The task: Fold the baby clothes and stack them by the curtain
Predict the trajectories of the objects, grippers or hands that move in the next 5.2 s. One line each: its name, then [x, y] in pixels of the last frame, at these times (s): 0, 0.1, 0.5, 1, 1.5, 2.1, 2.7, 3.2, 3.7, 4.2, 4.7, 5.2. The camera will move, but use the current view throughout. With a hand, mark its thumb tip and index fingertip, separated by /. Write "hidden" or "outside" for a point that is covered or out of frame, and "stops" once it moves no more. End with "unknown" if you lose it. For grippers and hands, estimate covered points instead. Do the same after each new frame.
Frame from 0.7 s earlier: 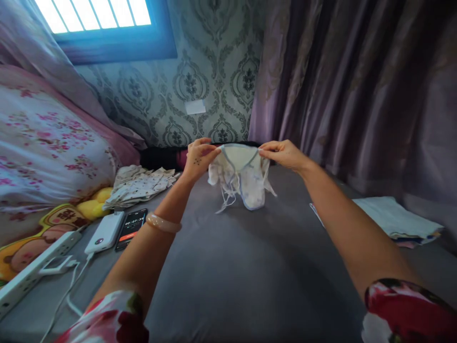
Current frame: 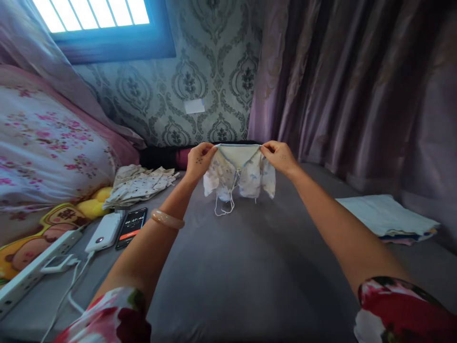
white baby shirt with blue trim: [239, 171] [239, 173] [238, 219] [240, 232] [238, 213] [238, 199] stops
left hand: [217, 149]/[215, 151] [216, 149]/[215, 151] [216, 171]/[214, 174] [223, 198]/[221, 200] [224, 187]/[222, 189] [224, 178]/[222, 180] [224, 180]/[221, 180] [246, 189]/[244, 187] [243, 200]/[239, 197] [239, 199]/[237, 196] [238, 197]/[238, 194] [216, 187]/[218, 188]
right hand: [258, 147]/[259, 151] [259, 147]/[259, 152] [254, 172]/[257, 177] [251, 197]/[253, 200] [249, 187]/[251, 190] [247, 178]/[248, 180] [244, 175]/[249, 181] [270, 192]/[274, 195] [282, 189]/[280, 189] [285, 185]/[285, 185] [286, 187]/[287, 187] [276, 182]/[274, 181]

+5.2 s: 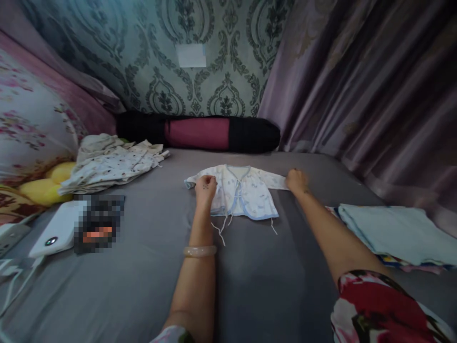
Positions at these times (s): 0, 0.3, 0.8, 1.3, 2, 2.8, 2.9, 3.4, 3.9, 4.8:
left hand: [214, 177]/[217, 178] [218, 181]/[219, 184] [201, 180]/[201, 182] [189, 177]/[190, 182] [190, 175]/[189, 175] [197, 172]/[196, 168] [193, 174]/[192, 171] [183, 177]/[184, 176] unknown
right hand: [287, 177]/[285, 175] [260, 178]/[260, 172] [262, 176]/[261, 172] [238, 169]/[238, 168] [208, 180]/[210, 172] [202, 162]/[200, 163] [203, 162]/[201, 160] [188, 172]/[185, 171] [188, 170]/[183, 173] [210, 173]/[208, 168]

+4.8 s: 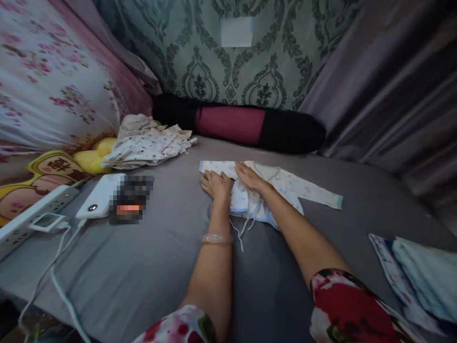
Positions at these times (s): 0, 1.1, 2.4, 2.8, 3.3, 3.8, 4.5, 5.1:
left hand: [222, 174]/[218, 172] [232, 215]/[230, 204] [256, 212]/[258, 205] [248, 208]/[249, 205] [249, 205]/[250, 207] [264, 212]/[267, 215] [233, 192]/[228, 194] [227, 200]/[226, 201]
right hand: [236, 168]/[234, 163] [295, 229]/[297, 212] [270, 213]/[267, 207] [268, 210]/[266, 205] [269, 202]/[270, 205] [269, 195]/[271, 194] [255, 194]/[249, 191] unknown

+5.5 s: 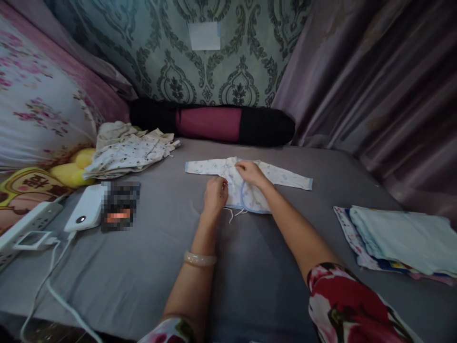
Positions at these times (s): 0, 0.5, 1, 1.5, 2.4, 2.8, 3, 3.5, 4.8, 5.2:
left hand: [224, 186]/[226, 185] [238, 198]/[236, 184] [242, 204]/[241, 188] [242, 206]/[242, 189] [246, 197]/[240, 199] [238, 193]/[236, 196] [237, 196]/[236, 194] [238, 197]/[241, 187] [252, 200]/[254, 190] [253, 204]/[251, 190]
right hand: [237, 170]/[233, 168] [244, 173]/[247, 170] [245, 166]/[242, 164] [222, 165]/[228, 159] [252, 172]/[249, 172] [253, 169]/[249, 167] [253, 173]/[251, 169] [247, 193]/[244, 184] [258, 194]/[256, 183] [251, 179]/[254, 172]

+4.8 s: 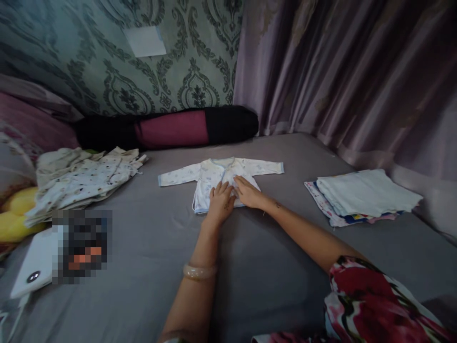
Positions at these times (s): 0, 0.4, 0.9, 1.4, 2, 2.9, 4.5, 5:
left hand: [233, 196]/[233, 187] [235, 200]/[231, 187] [236, 200]/[230, 188] [230, 194]/[220, 185] [230, 196]/[220, 185] [229, 197]/[219, 186] [224, 193]/[222, 187] [225, 191]/[224, 187]
right hand: [237, 189]/[234, 179] [229, 176]/[231, 169] [227, 162]/[232, 156] [217, 182]/[210, 179] [208, 167]/[205, 161] [227, 164]/[232, 158] [280, 172]/[275, 173] [276, 168]/[276, 166]

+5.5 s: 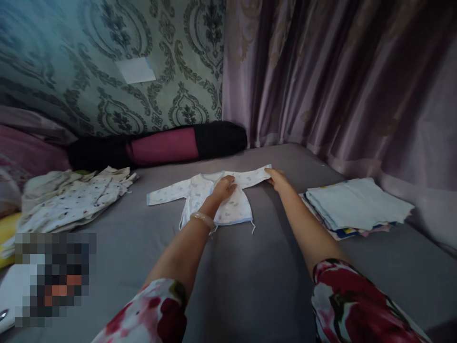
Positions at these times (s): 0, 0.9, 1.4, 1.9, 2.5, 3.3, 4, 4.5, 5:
left hand: [235, 185]/[236, 180] [242, 187]/[237, 176] [237, 184]/[234, 177] [216, 186]/[218, 181] [214, 189]/[210, 172] [212, 184]/[215, 181] stops
right hand: [264, 169]/[263, 168] [249, 162]/[245, 161] unknown

